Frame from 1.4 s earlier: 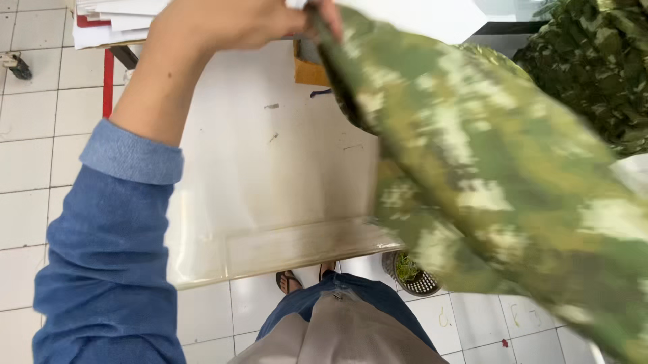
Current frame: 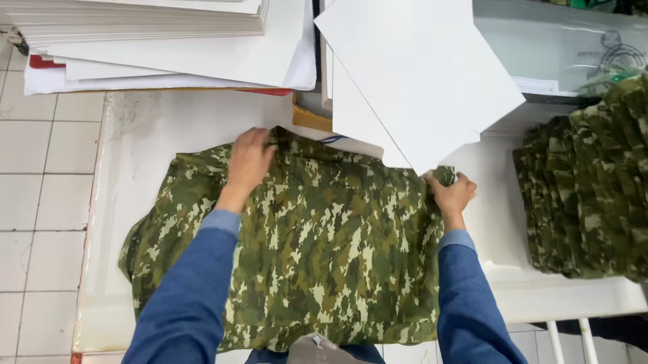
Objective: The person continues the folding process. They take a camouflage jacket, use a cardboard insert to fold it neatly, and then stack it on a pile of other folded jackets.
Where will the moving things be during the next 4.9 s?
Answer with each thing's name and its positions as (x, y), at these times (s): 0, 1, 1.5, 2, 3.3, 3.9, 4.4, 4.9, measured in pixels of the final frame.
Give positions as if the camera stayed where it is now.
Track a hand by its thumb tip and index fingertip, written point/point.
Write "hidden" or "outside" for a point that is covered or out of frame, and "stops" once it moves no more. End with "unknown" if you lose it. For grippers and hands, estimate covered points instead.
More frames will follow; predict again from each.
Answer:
camouflage jacket: (319, 243) (331, 225) (338, 218) (338, 218) (350, 235) (313, 258) stops
white cardboard insert sheet: (425, 76) (425, 76) (425, 76) (408, 117) (258, 263) (242, 249) (240, 246) (234, 243)
left hand: (273, 152)/(266, 138) (271, 206)/(266, 187) (243, 206)/(232, 183) (286, 256)/(267, 231) (162, 261)/(159, 250) (177, 260)/(161, 249) (181, 273)/(154, 276) (186, 293)/(186, 315)
right hand: (436, 182)/(459, 180) (398, 199)/(415, 185) (411, 188)/(420, 176) (416, 228)/(411, 234) (311, 291)/(314, 264) (303, 268)/(305, 246) (288, 276)/(290, 248) (288, 263)/(290, 239)

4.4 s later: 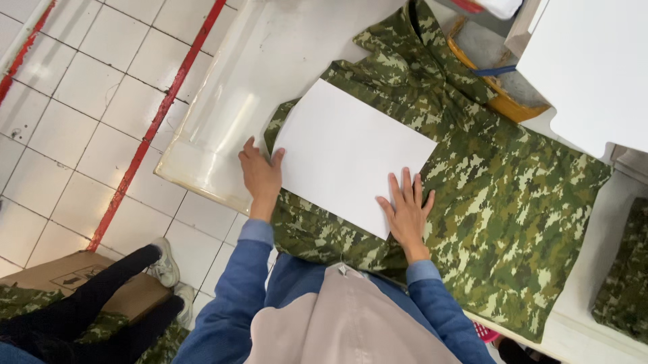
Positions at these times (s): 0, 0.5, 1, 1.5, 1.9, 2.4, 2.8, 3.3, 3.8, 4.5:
camouflage jacket: (446, 187) (446, 187) (446, 187) (448, 181) (445, 183) (450, 184) (460, 185) (469, 181) (473, 175) (450, 178)
white cardboard insert sheet: (351, 155) (349, 149) (363, 128) stops
left hand: (283, 156)/(259, 147) (276, 176)/(269, 194) (278, 223)/(239, 221) (363, 216)/(339, 221) (359, 155)/(350, 160) (374, 196)/(366, 196) (332, 150)/(321, 142) (334, 139)/(325, 142) (331, 141)/(322, 140) (308, 145)/(355, 144)
right hand: (379, 203)/(390, 180) (381, 192)/(392, 172) (376, 197)/(390, 174) (379, 195)/(385, 183) (387, 216)/(395, 208) (400, 202)/(411, 185) (438, 207)/(440, 206) (580, 285)/(601, 279) (500, 249)/(518, 233) (626, 236)/(626, 234)

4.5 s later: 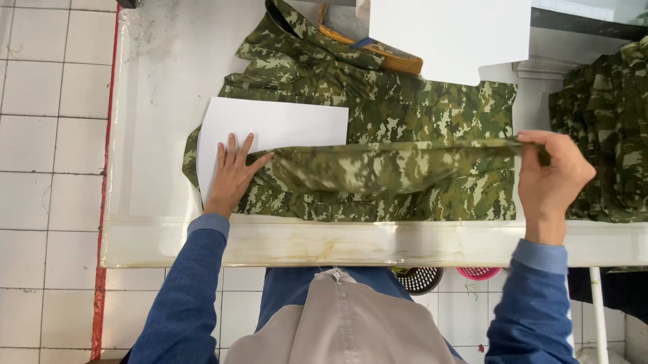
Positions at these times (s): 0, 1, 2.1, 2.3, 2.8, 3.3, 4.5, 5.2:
camouflage jacket: (359, 152) (350, 169) (353, 187) (351, 192) (346, 187) (346, 192) (344, 202) (343, 197)
left hand: (229, 173)/(271, 154) (246, 204)/(263, 170) (229, 154)/(212, 142) (245, 149)/(213, 147) (249, 178)/(223, 171) (262, 179)/(226, 166) (259, 172)/(249, 158) (269, 227)/(264, 167)
right hand: (522, 141)/(519, 139) (408, 180)/(411, 173) (342, 253)/(331, 249) (326, 251)/(334, 247) (372, 268)/(363, 255) (447, 130)/(439, 125) (371, 214)/(390, 203) (453, 200)/(474, 190)

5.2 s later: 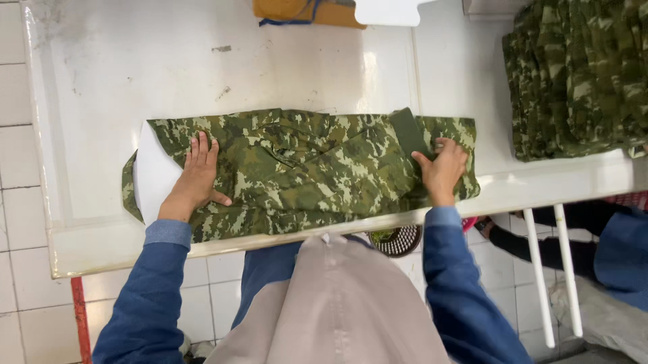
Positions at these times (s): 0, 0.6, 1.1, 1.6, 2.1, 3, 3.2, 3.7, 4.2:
camouflage jacket: (309, 172) (290, 170) (272, 165) (235, 190) (221, 183) (259, 179) (260, 179) (269, 143) (296, 141)
white cardboard insert sheet: (154, 174) (154, 174) (154, 174) (154, 174) (169, 187) (196, 190) (190, 191) (177, 133) (177, 133)
left hand: (233, 212)/(218, 150) (222, 201)/(205, 168) (196, 180)/(198, 182) (188, 178)/(191, 184) (155, 141)/(157, 143) (195, 152)/(194, 148) (190, 148)/(190, 145) (208, 150)/(194, 149) (207, 148)/(210, 154)
right hand: (416, 159)/(436, 146) (244, 176)/(239, 163) (215, 199)/(220, 194) (163, 139)/(145, 119) (150, 147)/(140, 131) (205, 149)/(200, 139) (203, 153)/(204, 139) (191, 118)/(195, 101) (225, 175)/(232, 169)

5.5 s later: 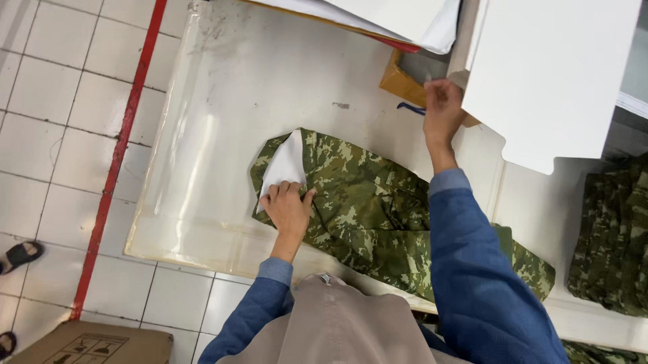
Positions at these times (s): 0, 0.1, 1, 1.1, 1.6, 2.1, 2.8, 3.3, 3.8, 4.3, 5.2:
camouflage jacket: (390, 212) (390, 212) (382, 219) (385, 225) (414, 237) (411, 239) (377, 199) (335, 190) (396, 203) (395, 234) (394, 218)
left hand: (311, 196)/(300, 192) (310, 196)/(300, 192) (306, 196)/(302, 193) (306, 196)/(302, 193) (367, 194)/(349, 153) (427, 262)/(423, 220) (392, 259)/(400, 241) (337, 276)/(332, 273) (337, 255)/(334, 247) (335, 264)/(328, 268) (378, 194)/(370, 173)
right hand: (421, 96)/(424, 94) (369, 137)/(368, 134) (309, 176)/(312, 182) (307, 178)/(310, 183) (480, 270)/(504, 266) (526, 282)/(561, 306) (393, 201)/(406, 167) (423, 195)/(430, 180) (422, 276)/(423, 280) (421, 287)/(431, 290) (420, 215)/(427, 206)

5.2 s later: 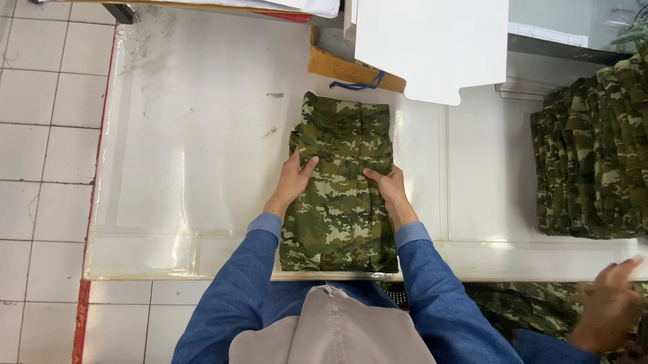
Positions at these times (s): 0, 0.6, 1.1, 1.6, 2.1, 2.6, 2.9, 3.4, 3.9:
camouflage jacket: (340, 185) (341, 186) (341, 195) (346, 199) (342, 197) (346, 198) (345, 196) (354, 206) (356, 212)
left hand: (315, 162)/(307, 146) (315, 166)/(313, 167) (314, 170)/(311, 172) (304, 168)/(309, 184) (305, 167)/(310, 174) (311, 169)/(299, 153) (309, 149)/(303, 134) (328, 170)/(323, 151) (369, 148)/(340, 157)
right hand: (361, 175)/(370, 167) (363, 162)/(374, 151) (365, 160)/(370, 160) (369, 157)/(375, 165) (371, 158)/(377, 179) (381, 151)/(391, 144) (370, 162)/(380, 140) (390, 180)/(396, 160) (355, 160)/(372, 162)

